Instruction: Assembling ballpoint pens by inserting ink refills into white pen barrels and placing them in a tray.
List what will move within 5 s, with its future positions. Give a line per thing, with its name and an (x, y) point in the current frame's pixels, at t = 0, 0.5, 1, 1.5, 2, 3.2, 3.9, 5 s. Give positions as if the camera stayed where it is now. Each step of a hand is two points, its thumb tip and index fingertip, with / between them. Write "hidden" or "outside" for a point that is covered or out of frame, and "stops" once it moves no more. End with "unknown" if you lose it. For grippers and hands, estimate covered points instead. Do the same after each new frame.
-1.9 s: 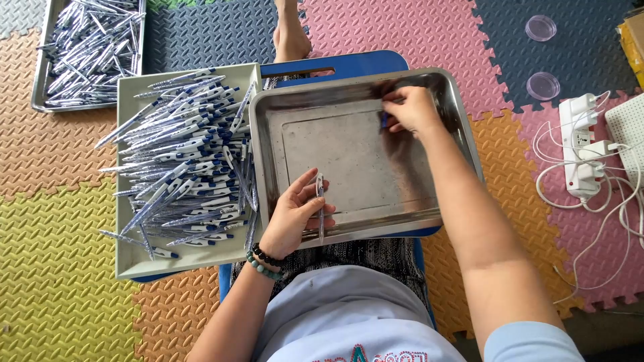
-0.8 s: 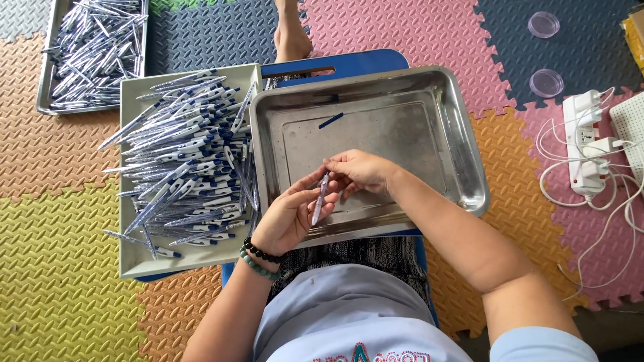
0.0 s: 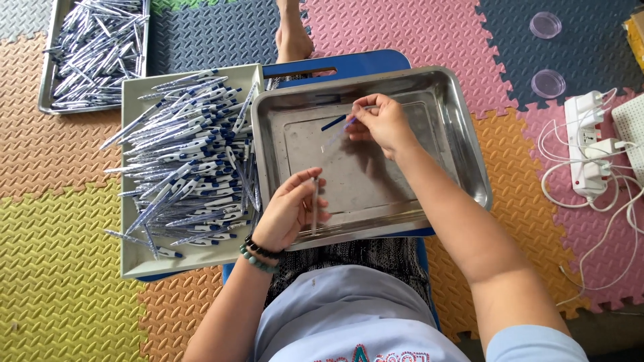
clear pen barrel with white clip: (315, 204) (312, 196) (301, 198) (306, 193) (325, 214) stops
blue ink refill: (340, 133) (334, 159) (327, 116) (327, 116) (327, 116) (327, 117) (322, 123) (351, 141)
clear pen barrel with white clip: hidden hidden hidden hidden hidden (242, 159) (311, 181) (303, 173)
left hand: (313, 186)/(319, 172) (324, 173)/(330, 182) (313, 175)/(319, 183) (315, 185)/(328, 169) (331, 220)/(342, 207) (249, 172)/(234, 148) (308, 177)/(311, 158) (305, 166)/(305, 148)
right hand: (353, 104)/(357, 104) (331, 132)/(335, 125) (346, 115)/(349, 90) (345, 159)/(341, 153) (421, 90)/(422, 90) (342, 114)/(340, 111) (330, 125)/(317, 118) (324, 151)/(329, 149)

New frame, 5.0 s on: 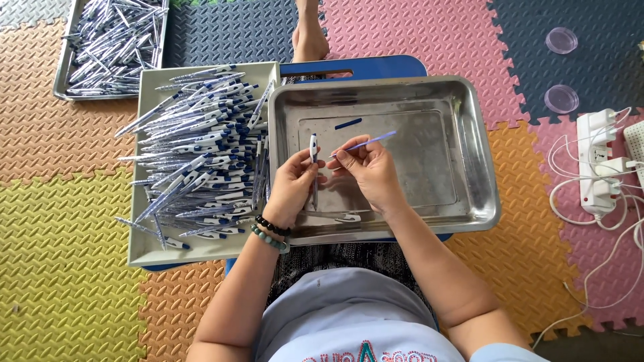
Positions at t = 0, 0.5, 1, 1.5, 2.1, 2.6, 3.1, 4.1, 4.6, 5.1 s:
blue ink refill: (366, 143) (358, 167) (359, 171) (357, 173) (356, 173) (370, 164) (370, 167) (361, 172) (359, 179) (361, 180)
clear pen barrel with white clip: (314, 172) (326, 180) stops
left hand: (317, 165)/(318, 147) (329, 176)/(325, 156) (330, 174)/(325, 153) (331, 175)/(326, 155) (332, 176)/(328, 155) (322, 170)/(327, 153) (324, 173)/(325, 154) (332, 179)/(326, 152) stops
right hand: (338, 151)/(343, 149) (327, 172)/(338, 167) (326, 173)/(337, 170) (326, 175)/(337, 172) (329, 170)/(339, 169) (340, 159)/(352, 160) (337, 164)/(350, 165) (329, 166)/(342, 168) stops

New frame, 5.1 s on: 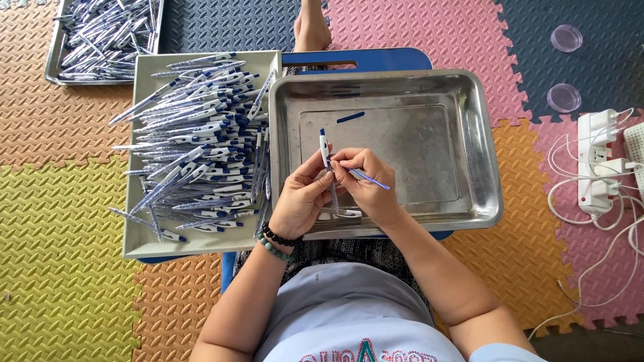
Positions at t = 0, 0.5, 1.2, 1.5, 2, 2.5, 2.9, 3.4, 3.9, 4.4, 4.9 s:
blue ink refill: (363, 176) (357, 186) (361, 186) (365, 184) (365, 184) (385, 159) (390, 140) (385, 138) (386, 130) (381, 126) (375, 124)
clear pen barrel with white clip: (329, 171) (329, 172) (329, 171) (329, 171) (331, 172) (338, 176) (344, 187) (344, 187) (343, 185) (341, 185) (338, 181)
blue pen plunger: (322, 133) (322, 135) (320, 133) (322, 135) (324, 137) (336, 137) (355, 148) (357, 147) (359, 146) (353, 144) (347, 142)
left hand: (333, 173)/(330, 146) (334, 174)/(325, 147) (332, 172)/(328, 146) (332, 172)/(328, 146) (335, 173)/(330, 148) (343, 179)/(339, 152) (349, 186)/(350, 163) (348, 186)/(351, 164) (348, 185)/(352, 164) (346, 185)/(346, 164) (342, 181)/(342, 160)
right hand: (334, 163)/(343, 167) (332, 167)/(340, 171) (329, 169)/(338, 170) (330, 170)/(339, 173) (333, 169)/(342, 172) (348, 150)/(360, 153) (353, 139)/(358, 150) (355, 135)/(354, 146) (357, 132)/(359, 139) (349, 129)/(358, 142) (342, 134)/(350, 138)

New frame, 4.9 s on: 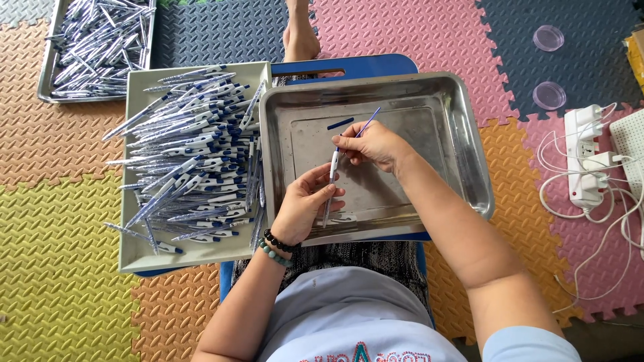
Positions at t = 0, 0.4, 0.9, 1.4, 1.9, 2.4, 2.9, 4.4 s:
blue ink refill: (363, 129) (361, 130) (354, 128) (356, 127) (354, 130) (359, 126) (359, 127) (420, 87)
blue pen plunger: (337, 147) (336, 143) (332, 143) (335, 141) (332, 142) (333, 142) (335, 139) (320, 116)
left hand: (334, 185)/(333, 165) (331, 184)/(333, 166) (329, 185)/(325, 158) (332, 186)/(326, 160) (332, 184)/(328, 160) (332, 183)/(329, 162) (331, 184)/(330, 163) (329, 189)/(340, 178)
right hand: (331, 139)/(340, 144) (331, 140)/(328, 139) (324, 138)/(331, 144) (324, 144)/(334, 147) (324, 146)/(333, 146) (324, 139)/(333, 144) (330, 135)/(327, 136) (393, 89)/(399, 83)

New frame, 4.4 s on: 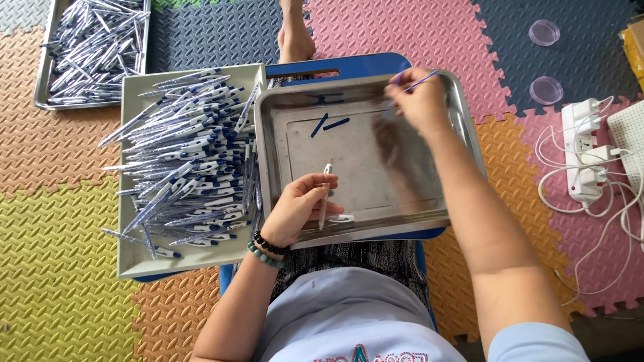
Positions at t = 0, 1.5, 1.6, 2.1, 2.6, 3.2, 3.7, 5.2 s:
blue pen plunger: (336, 124) (336, 124) (336, 124) (336, 124) (317, 119) stops
blue ink refill: (415, 84) (352, 119) (355, 119) (373, 104) (332, 115) (342, 125) (355, 141) (351, 161)
clear pen barrel with white clip: (325, 196) (321, 210) stops
blue ink refill: (390, 101) (341, 114) (347, 111) (369, 106) (379, 108) stops
clear pen barrel with white clip: hidden hidden hidden hidden hidden (248, 164) (251, 151) (321, 176)
blue pen plunger: hidden hidden hidden hidden hidden hidden (252, 127) (308, 141)
left hand: (326, 189)/(337, 178) (313, 212)/(325, 208) (314, 212)/(324, 201) (223, 172)/(206, 151) (178, 161)/(176, 145) (252, 168)/(245, 160) (252, 155)/(248, 144) (319, 175)/(313, 151)
right hand: (387, 87)/(393, 81) (350, 117)/(351, 112) (354, 115)/(356, 110) (367, 107)/(366, 101) (336, 112)/(325, 104) (325, 139)/(332, 141) (327, 154)/(334, 148) (319, 166)/(329, 162)

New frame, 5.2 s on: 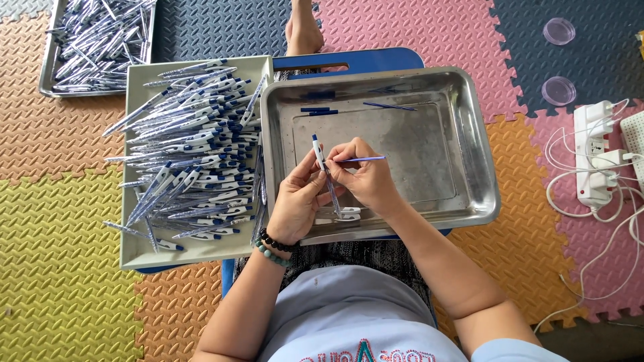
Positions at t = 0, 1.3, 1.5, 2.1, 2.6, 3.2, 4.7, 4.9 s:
blue ink refill: (357, 160) (372, 146) (370, 148) (363, 153) (374, 144) (429, 106) (361, 131) (359, 129)
clear pen barrel with white clip: (326, 174) (336, 195) (335, 197) (330, 201) (324, 198) (329, 202) (325, 205) (325, 206)
blue pen plunger: (314, 138) (340, 150) (340, 155) (334, 157) (342, 146) (396, 97) (405, 104) (405, 104)
left hand: (324, 173)/(319, 148) (338, 188)/(339, 165) (338, 191)/(339, 167) (332, 196)/(334, 175) (326, 190)/(330, 169) (326, 192)/(327, 166) (323, 192)/(331, 186) (324, 192)/(331, 186)
right hand: (325, 164)/(336, 160) (340, 143)/(334, 149) (336, 146)/(338, 158) (329, 155)/(334, 164) (345, 135)/(337, 140) (411, 90)/(402, 99) (346, 141)/(355, 145) (348, 130)/(354, 127)

